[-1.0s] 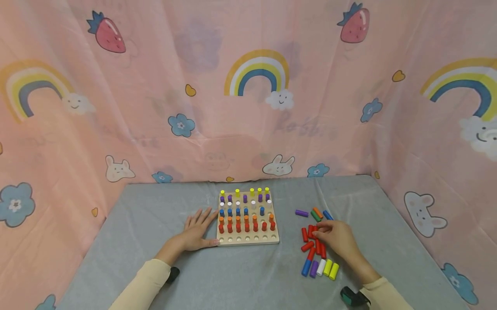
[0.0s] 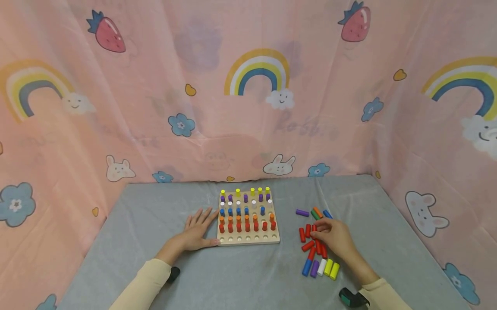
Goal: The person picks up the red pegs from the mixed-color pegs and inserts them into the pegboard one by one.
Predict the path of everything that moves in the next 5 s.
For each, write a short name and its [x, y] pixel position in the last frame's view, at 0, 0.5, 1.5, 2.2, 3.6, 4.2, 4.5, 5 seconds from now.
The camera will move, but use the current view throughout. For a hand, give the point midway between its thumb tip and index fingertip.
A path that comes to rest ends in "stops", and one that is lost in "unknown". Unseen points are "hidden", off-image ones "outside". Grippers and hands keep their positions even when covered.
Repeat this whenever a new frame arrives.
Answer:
red cylindrical peg: [314, 229] [314, 228] [298, 225] [277, 225] [238, 230] [226, 231] [221, 233] [221, 235]
right hand: [319, 228] [320, 226] [303, 223] [283, 225] [243, 230] [231, 231] [227, 233] [227, 234]

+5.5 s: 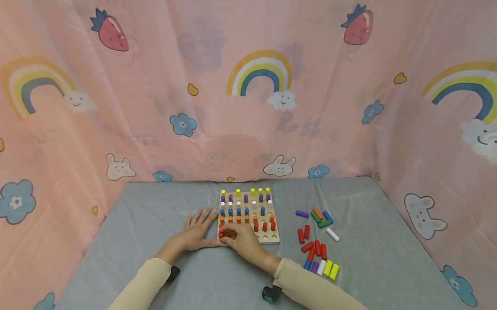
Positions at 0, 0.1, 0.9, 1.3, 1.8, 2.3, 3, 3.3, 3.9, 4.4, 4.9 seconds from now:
right hand: [227, 234] [227, 234] [230, 233] [239, 231] [256, 230] [274, 228] [300, 222] [308, 222] [312, 227] stops

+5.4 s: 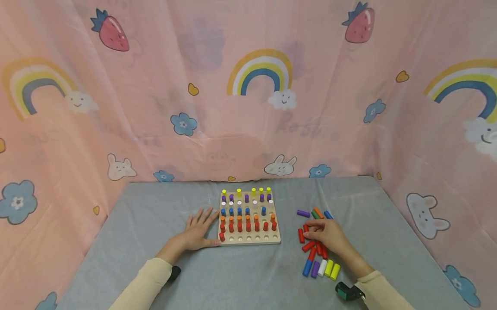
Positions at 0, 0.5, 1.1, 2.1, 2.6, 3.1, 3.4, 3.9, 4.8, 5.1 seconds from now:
red cylindrical peg: [306, 229] [306, 229] [306, 228] [290, 225] [273, 225] [261, 227] [254, 227] [242, 229] [232, 232] [231, 233]
right hand: [310, 228] [311, 228] [311, 226] [295, 224] [278, 225] [267, 226] [260, 228] [248, 229] [237, 233] [236, 233]

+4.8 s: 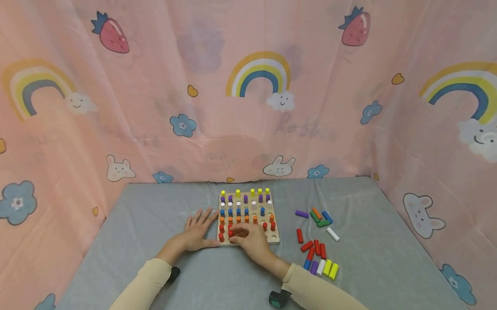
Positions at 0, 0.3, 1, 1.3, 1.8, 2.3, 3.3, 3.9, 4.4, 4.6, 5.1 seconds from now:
right hand: [236, 233] [235, 234] [236, 234] [236, 233] [237, 233] [244, 233] [281, 223] [300, 223] [305, 229] stops

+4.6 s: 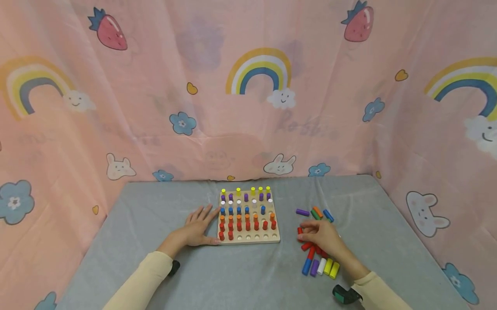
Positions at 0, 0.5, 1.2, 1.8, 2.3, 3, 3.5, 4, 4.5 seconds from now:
red cylindrical peg: [300, 232] [300, 233] [301, 231] [301, 230] [297, 228] [286, 228] [278, 226] [272, 226] [267, 226]
right hand: [305, 230] [304, 231] [305, 232] [306, 229] [302, 227] [291, 227] [284, 226] [277, 225] [272, 225]

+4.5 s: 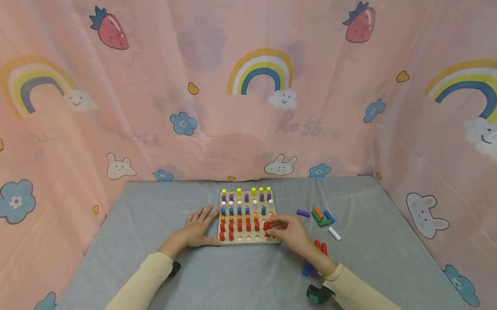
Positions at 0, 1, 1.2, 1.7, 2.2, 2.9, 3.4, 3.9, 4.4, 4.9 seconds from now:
red cylindrical peg: [267, 226] [249, 225] [245, 226] [239, 230] [239, 232] [240, 234] stops
right hand: [273, 226] [255, 226] [251, 226] [245, 230] [245, 233] [245, 234] [246, 233] [252, 233] [270, 235] [292, 235]

